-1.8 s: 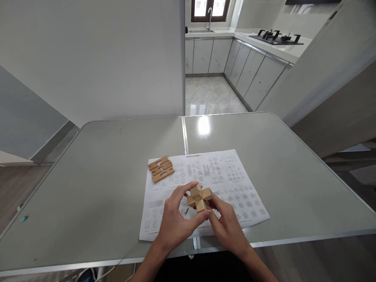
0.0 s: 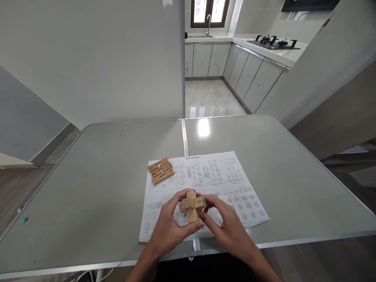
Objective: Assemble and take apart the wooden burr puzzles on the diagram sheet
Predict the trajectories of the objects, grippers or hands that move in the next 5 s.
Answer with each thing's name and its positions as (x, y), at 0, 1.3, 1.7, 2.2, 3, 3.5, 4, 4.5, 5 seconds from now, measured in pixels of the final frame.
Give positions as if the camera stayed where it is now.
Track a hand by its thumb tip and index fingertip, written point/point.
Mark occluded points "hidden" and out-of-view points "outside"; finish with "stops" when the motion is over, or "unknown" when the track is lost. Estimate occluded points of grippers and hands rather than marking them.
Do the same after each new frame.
light wooden notched block with printed mark: (195, 204) (198, 218) (195, 223) (195, 229) (196, 225) (196, 220) (193, 216) stops
light wooden notched block: (191, 204) (193, 213) (191, 217) (191, 221) (191, 214) (190, 212) (200, 225) (191, 219) (195, 226)
light wooden notched block: (193, 210) (195, 222) (192, 227) (190, 231) (191, 225) (192, 222) (198, 214) (193, 213) (194, 214)
left hand: (205, 222)/(196, 193) (206, 237)/(203, 214) (202, 235)/(200, 224) (198, 244)/(199, 235) (203, 243)/(199, 220) (210, 249)/(200, 208) (210, 235)/(203, 204) (208, 239)/(195, 197) (208, 239)/(198, 203)
right hand: (202, 213)/(197, 204) (205, 221)/(198, 213) (205, 229)/(196, 221) (202, 242)/(192, 232) (204, 229)/(197, 224) (206, 222)/(200, 215) (207, 206)/(208, 220) (201, 206)/(208, 219) (202, 205)/(214, 225)

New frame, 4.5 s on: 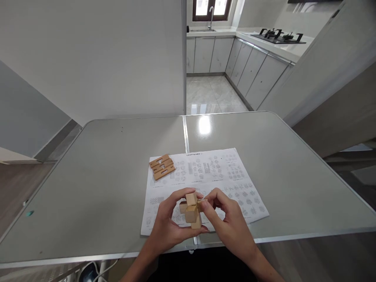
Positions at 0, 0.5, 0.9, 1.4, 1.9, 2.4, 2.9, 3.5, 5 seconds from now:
light wooden notched block with printed mark: (196, 207) (194, 207) (195, 206) (194, 210) (198, 207) (197, 204) (197, 207) (196, 199) (170, 196)
light wooden notched block: (191, 213) (195, 219) (188, 216) (189, 219) (191, 205) (188, 202) (191, 203) (180, 200) (140, 197)
light wooden notched block: (193, 208) (194, 208) (190, 207) (191, 208) (191, 217) (190, 214) (190, 213) (186, 205) (158, 190)
left hand: (208, 232)/(195, 192) (208, 233)/(198, 198) (205, 233)/(193, 193) (204, 234)/(193, 197) (195, 240)/(197, 196) (195, 228)/(195, 198) (193, 215)/(201, 213) (187, 200)/(202, 203) (162, 198)/(157, 184)
right hand: (201, 200)/(207, 213) (202, 200)/(214, 219) (199, 208)/(203, 217) (199, 207)/(212, 226) (203, 210)/(214, 225) (201, 208)/(211, 220) (200, 209)/(202, 210) (200, 203)/(198, 199) (176, 197)/(172, 197)

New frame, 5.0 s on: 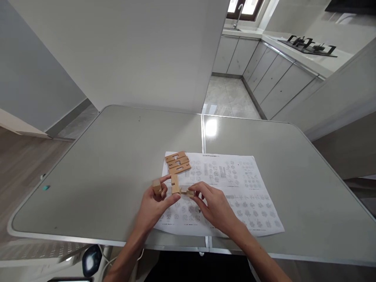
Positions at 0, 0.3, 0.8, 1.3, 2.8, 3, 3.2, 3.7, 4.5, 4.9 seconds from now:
light wooden notched block with printed mark: (187, 192) (184, 181) (179, 178) (179, 178) (179, 178) (179, 178) (179, 178) (179, 178) (179, 178) (175, 172)
light wooden notched block: (157, 188) (164, 189) (168, 187) (168, 188) (183, 183) (183, 183) (183, 183) (183, 183) (183, 183) (176, 177)
light wooden notched block: (175, 184) (177, 188) (178, 192) (176, 191) (174, 193) (174, 193) (174, 193) (174, 193) hidden hidden
flat brown wooden slat with notch: (175, 157) (175, 157) (175, 157) (175, 157) (175, 157) (175, 157) (178, 154) (180, 153) (211, 169) (215, 180)
flat brown wooden slat with notch: (178, 162) (178, 162) (178, 162) (178, 162) (178, 162) (178, 162) (180, 160) (182, 159) (212, 176) (216, 188)
flat brown wooden slat with closed slot: (180, 168) (180, 168) (180, 168) (180, 168) (180, 168) (180, 168) (181, 166) (183, 165) (212, 184) (218, 198)
left hand: (181, 193)/(173, 178) (184, 198)/(173, 180) (183, 197)/(168, 184) (165, 193)/(165, 189) (174, 168)/(169, 157) (181, 167)/(176, 150) (181, 169)/(178, 151) (181, 169)/(180, 151) (209, 189)/(213, 171) (201, 205)/(204, 177)
right hand: (194, 194)/(189, 193) (191, 184)/(187, 181) (192, 186)/(188, 179) (178, 196)/(181, 193) (236, 208)/(232, 203) stops

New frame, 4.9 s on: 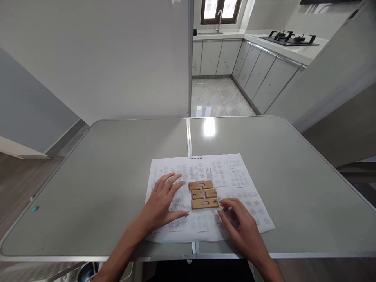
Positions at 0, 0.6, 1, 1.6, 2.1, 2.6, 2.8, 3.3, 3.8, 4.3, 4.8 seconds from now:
light wooden notched block with printed mark: (161, 182) (156, 175) (153, 175) stops
light wooden notched block: (158, 187) (155, 182) stops
flat brown wooden slat with notch: (201, 185) (201, 185) (201, 185) (200, 182) (196, 161) (198, 163) (199, 165) (198, 163) (200, 162) (196, 163) (202, 169)
flat brown wooden slat with closed slot: (205, 203) (205, 203) (205, 204) (202, 204) (196, 200) (213, 159) (210, 161) (206, 161) (198, 162) (201, 159) (222, 150)
left hand: (188, 212)/(187, 184) (162, 188)/(158, 173) (197, 194)/(197, 183) (199, 181)/(196, 185) (192, 161)/(192, 166) (195, 163)/(195, 168) (197, 166)/(196, 170) (196, 164)/(197, 168) (194, 163)/(196, 168) (198, 166)/(195, 171) (202, 172)/(197, 176)
right hand: (222, 212)/(220, 207) (220, 209)/(217, 200) (214, 207)/(210, 197) (211, 207)/(205, 200) (201, 196)/(202, 199) (216, 152)/(204, 154) (213, 155)/(201, 154) (201, 167)/(202, 149) (201, 171)/(196, 153) (206, 168)/(206, 151) (220, 156)/(220, 145)

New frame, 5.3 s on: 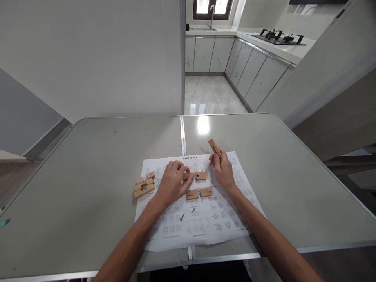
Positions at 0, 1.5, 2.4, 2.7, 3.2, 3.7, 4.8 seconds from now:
flat brown wooden slat with notch: (199, 193) (193, 169) (192, 169) (193, 169) (192, 170) (191, 171) (194, 174)
flat brown wooden slat with closed slot: (216, 150) (197, 162) (196, 162) (195, 164) (194, 164) (193, 165) (193, 169)
left hand: (192, 177)/(189, 177) (193, 170)/(193, 180) stops
right hand: (216, 154)/(212, 150) (204, 170)/(196, 156) (206, 174)/(196, 157) (205, 174)/(194, 158) (205, 175)/(193, 159) (203, 176)/(191, 161) (199, 175)/(189, 164)

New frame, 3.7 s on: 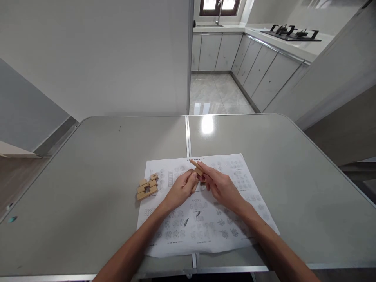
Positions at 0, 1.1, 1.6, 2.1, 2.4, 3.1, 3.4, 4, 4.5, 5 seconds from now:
flat brown wooden slat with notch: hidden hidden (199, 179) (195, 180) (201, 178) (221, 164) (219, 163) (204, 171) (199, 168) (199, 162)
flat brown wooden slat with notch: (197, 174) (200, 177) (194, 170) (182, 163) (183, 163) (187, 164) (189, 166) (196, 170) (190, 168) (198, 166)
flat brown wooden slat with closed slot: (199, 168) (199, 172) (195, 166) (181, 159) (183, 159) (188, 159) (189, 162) (194, 165) (189, 163) (200, 163)
left hand: (198, 172)/(199, 183) (198, 171)/(200, 186) (193, 167)/(197, 178) (182, 161)/(189, 169) (183, 163)/(190, 167) (187, 163)/(193, 168) (187, 164)/(192, 172) (194, 169)/(197, 181) (190, 167)/(188, 182) (193, 167)/(196, 171)
right hand: (209, 179)/(197, 163) (205, 178)/(195, 166) (205, 177)/(205, 159) (200, 183)/(198, 178) (202, 179)/(202, 182) (222, 160)/(217, 163) (221, 160)/(214, 163) (210, 175)/(199, 172) (207, 173)/(201, 169) (206, 167)/(202, 167)

